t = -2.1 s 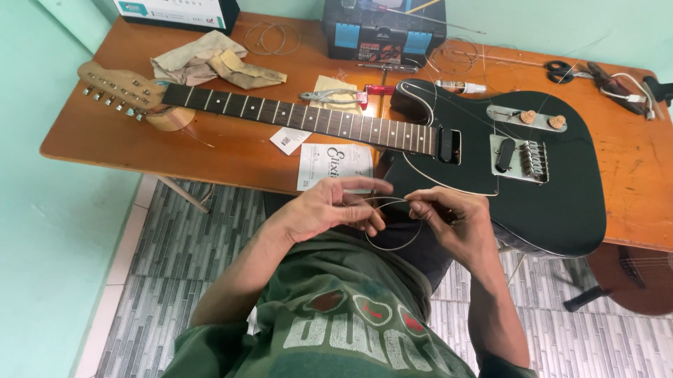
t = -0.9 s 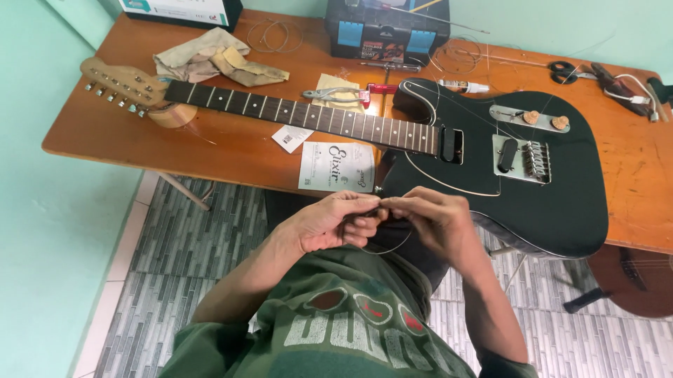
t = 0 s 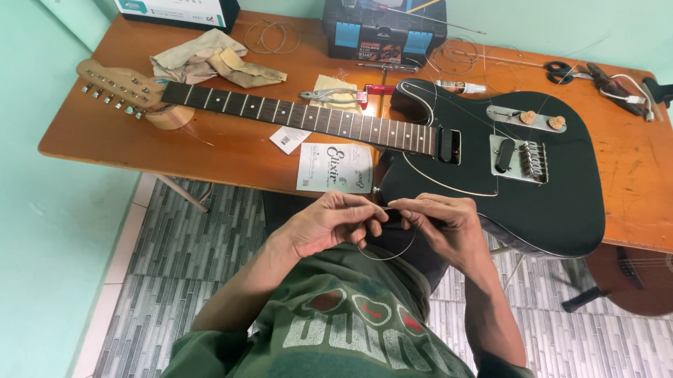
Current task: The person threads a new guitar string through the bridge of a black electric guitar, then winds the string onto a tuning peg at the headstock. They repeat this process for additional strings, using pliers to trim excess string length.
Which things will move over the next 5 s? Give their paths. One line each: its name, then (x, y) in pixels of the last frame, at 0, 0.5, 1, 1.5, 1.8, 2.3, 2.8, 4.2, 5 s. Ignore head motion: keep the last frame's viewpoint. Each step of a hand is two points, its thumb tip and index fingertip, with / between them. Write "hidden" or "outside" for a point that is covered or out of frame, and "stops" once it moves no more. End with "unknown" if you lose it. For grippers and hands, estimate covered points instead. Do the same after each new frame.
coiled guitar string: (386, 233) (377, 247) (381, 225) (387, 232) (383, 244) (377, 245) (373, 206) (378, 225) (317, 198)
left hand: (371, 210)/(383, 216) (360, 241)/(373, 244) (385, 224)/(372, 219) (374, 219)/(373, 209) (348, 203)/(355, 186) (374, 219)/(381, 242) (347, 190)/(362, 205) (395, 220)/(410, 199) (324, 171)/(325, 160)
right hand: (403, 210)/(387, 207) (395, 226)/(381, 229) (402, 217)/(383, 211) (405, 215)/(389, 205) (399, 225)/(380, 224) (387, 219)/(371, 218) (397, 218)/(408, 179) (387, 219)/(388, 176) (496, 240)/(466, 208)

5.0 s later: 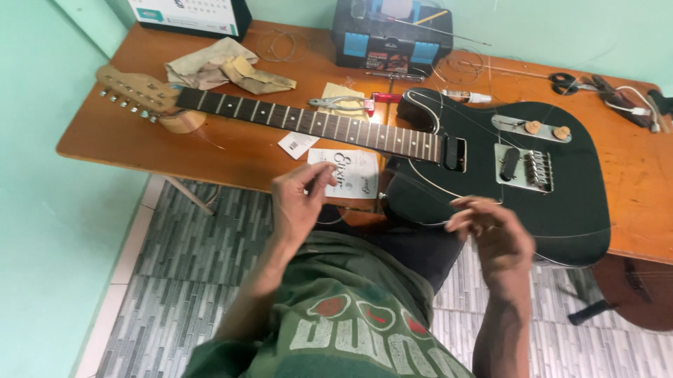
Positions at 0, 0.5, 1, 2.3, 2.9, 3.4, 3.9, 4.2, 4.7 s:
coiled guitar string: (324, 200) (343, 216) (374, 143) (402, 115) (384, 116) (393, 115) (390, 117) (393, 115) (403, 127)
left hand: (332, 173)/(333, 163) (344, 188)/(351, 184) (380, 123)/(387, 129) (392, 112)/(399, 113) (386, 93)/(391, 79) (390, 109)/(404, 92) (391, 110)/(401, 80) (391, 108)/(403, 87) (401, 113)/(403, 99)
right hand: (501, 243)/(471, 211) (384, 272)/(371, 271) (405, 134)/(400, 134) (422, 86)/(423, 84) (411, 104)/(411, 90) (418, 110)/(423, 81) (438, 110)/(430, 89) (410, 114)/(408, 84) (423, 94)/(397, 104)

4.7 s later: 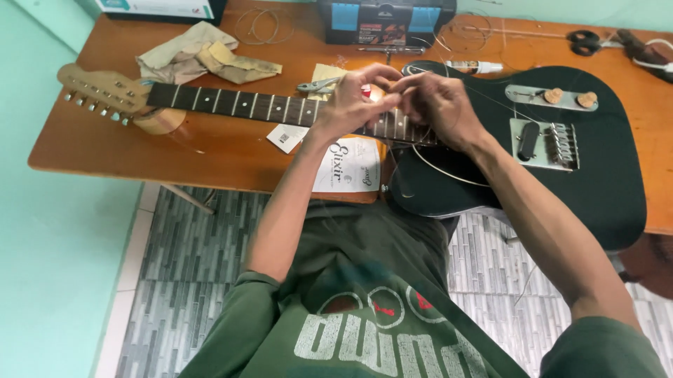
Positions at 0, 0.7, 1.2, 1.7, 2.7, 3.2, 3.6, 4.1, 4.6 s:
coiled guitar string: (402, 116) (389, 103) (379, 111) (368, 97) (385, 110) (383, 105) (384, 108) (380, 120) (361, 106)
left hand: (398, 99)/(399, 82) (384, 78)/(389, 74) (380, 73)/(387, 71) (371, 65)/(375, 67) (389, 93)/(390, 93) (385, 86)/(390, 92) (388, 95)/(384, 83) (386, 110)/(383, 122) (364, 82)/(363, 96)
right hand: (422, 76)/(393, 89) (478, 75)/(449, 71) (638, 182)/(618, 161) (494, 71)/(514, 66) (389, 113)/(382, 64) (408, 101)/(402, 59) (411, 89)/(404, 81) (419, 87)/(406, 61) (394, 132)/(434, 11)

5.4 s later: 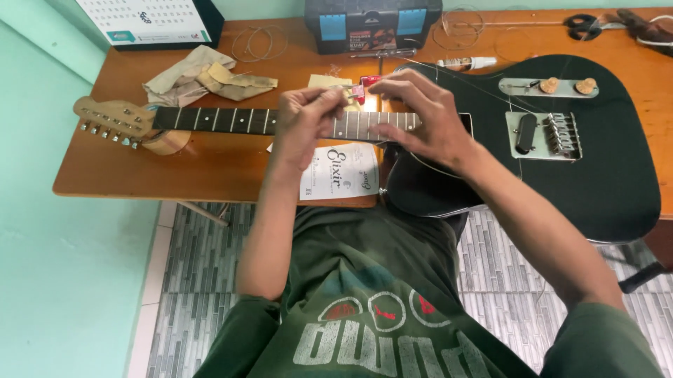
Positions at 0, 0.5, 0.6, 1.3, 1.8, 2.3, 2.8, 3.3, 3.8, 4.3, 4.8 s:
coiled guitar string: (347, 110) (377, 136) (368, 126) (351, 122) (343, 117) (336, 117) (310, 107) (246, 100) (308, 140) (366, 174) (349, 156)
left hand: (344, 93)/(350, 99) (367, 110)/(365, 127) (360, 105)/(360, 127) (346, 91)/(361, 114) (348, 91)/(359, 113) (333, 90)/(338, 108) (302, 81)/(313, 102) (233, 70)/(250, 80) (294, 104)/(311, 115) (372, 140)/(373, 145) (345, 126)/(354, 147)
right hand: (373, 118)/(375, 88) (389, 95)/(383, 100) (389, 94)/(381, 90) (365, 117)/(363, 77) (352, 128)/(351, 82) (409, 114)/(387, 128) (496, 3)/(453, 39) (541, 134)/(485, 119) (413, 142)/(411, 78) (397, 126)/(382, 128) (391, 142)/(396, 69)

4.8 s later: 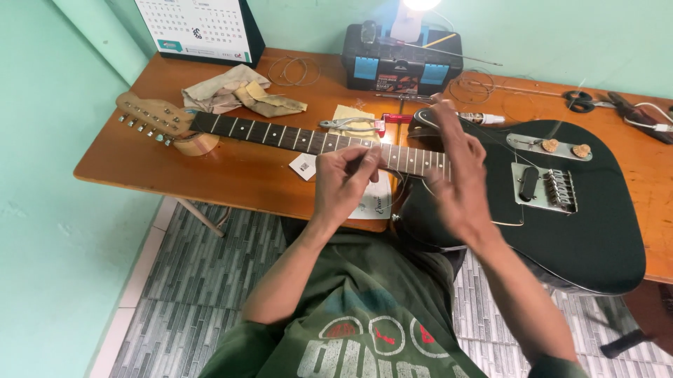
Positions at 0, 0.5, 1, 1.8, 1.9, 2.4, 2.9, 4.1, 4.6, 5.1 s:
coiled guitar string: (379, 178) (379, 180) (369, 185) (379, 188) (379, 189) (380, 190) (378, 204) (387, 202) (388, 204) (384, 207)
left hand: (380, 152)/(384, 172) (377, 148)/(382, 149) (359, 146)/(364, 165) (372, 152)/(376, 159) (377, 155)/(380, 160) (392, 161)/(395, 156) (375, 160)/(379, 159) (399, 172)/(399, 175) (403, 177)/(414, 179) (410, 195)/(409, 203)
right hand: (420, 171)/(435, 110) (403, 172)/(379, 154) (432, 173)/(405, 124) (410, 151)/(401, 138) (417, 147)/(405, 134) (406, 162)/(396, 150) (397, 182)/(393, 163) (412, 180)/(399, 187) (394, 206)/(394, 213) (402, 190)/(399, 155)

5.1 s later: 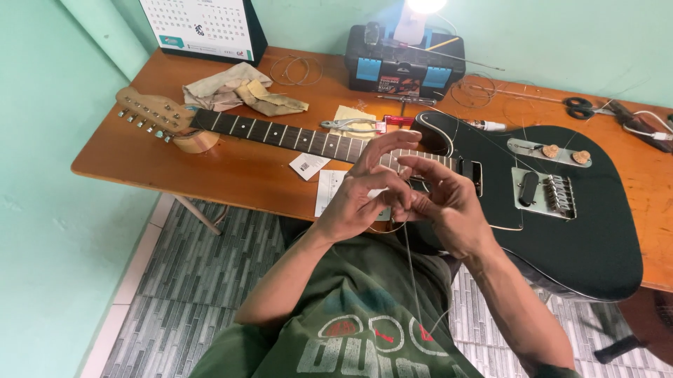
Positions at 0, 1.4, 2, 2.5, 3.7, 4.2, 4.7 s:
coiled guitar string: (385, 210) (393, 217) (372, 215) (362, 208) (372, 209) (375, 211) (366, 236)
left hand: (412, 199)/(410, 206) (385, 178)/(395, 193) (374, 188)/(374, 203) (368, 182)/(370, 204) (379, 187)/(391, 196) (377, 193)/(385, 207) (358, 208)/(360, 229)
right hand: (403, 193)/(401, 158) (404, 199)/(399, 199) (421, 216)/(401, 224) (429, 227)/(457, 191) (406, 191)/(419, 154) (383, 195)/(371, 177) (421, 207)/(398, 199)

